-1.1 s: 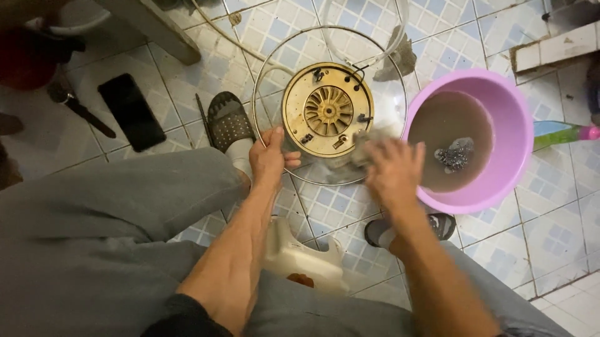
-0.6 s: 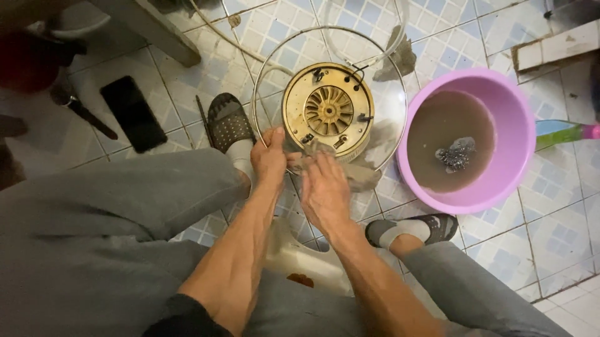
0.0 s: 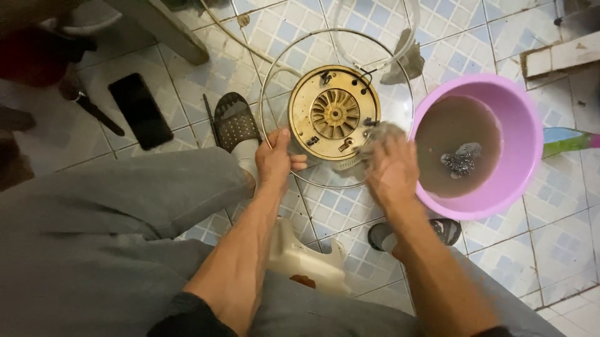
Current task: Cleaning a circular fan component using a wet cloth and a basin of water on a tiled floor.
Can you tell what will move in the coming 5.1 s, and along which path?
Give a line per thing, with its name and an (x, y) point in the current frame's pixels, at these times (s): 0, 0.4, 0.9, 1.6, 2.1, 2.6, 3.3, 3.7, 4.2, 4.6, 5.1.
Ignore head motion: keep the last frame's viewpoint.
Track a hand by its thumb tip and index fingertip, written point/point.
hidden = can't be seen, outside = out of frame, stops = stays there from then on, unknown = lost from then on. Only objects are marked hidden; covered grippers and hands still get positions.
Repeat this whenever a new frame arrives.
wet gray cleaning cloth: (377, 142) (333, 160) (367, 142) (360, 142) (366, 137) (340, 154) (328, 151) (303, 152) (292, 151) (282, 147) (274, 140)
left hand: (284, 130)/(289, 133) (285, 131)/(288, 135) (284, 133)/(289, 136) (285, 133)/(289, 134) (284, 132)/(288, 134) (286, 134)/(289, 135) (286, 134)/(289, 135) (274, 126)/(289, 130) (255, 125)/(283, 123) (247, 116)/(280, 117) (248, 110)/(280, 118)
right hand: (372, 154)/(372, 148) (314, 170)/(316, 168) (357, 154)/(357, 153) (360, 153)/(366, 152) (360, 147)/(362, 151) (319, 153)/(319, 145) (318, 155)/(317, 148) (298, 162)/(297, 153) (293, 168)/(288, 154) (287, 166)/(283, 145) (273, 161)/(275, 134)

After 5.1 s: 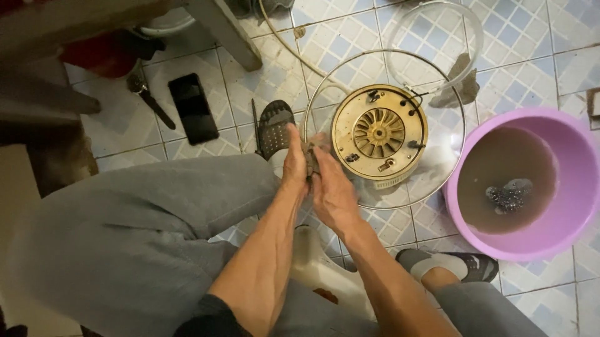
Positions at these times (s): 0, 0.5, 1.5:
wet gray cleaning cloth: (316, 154) (359, 181) (446, 194)
left hand: (296, 123)/(324, 133) (310, 127)/(323, 134) (317, 132)/(324, 134)
right hand: (312, 174)/(318, 148) (351, 191)/(348, 171) (453, 200)/(451, 199)

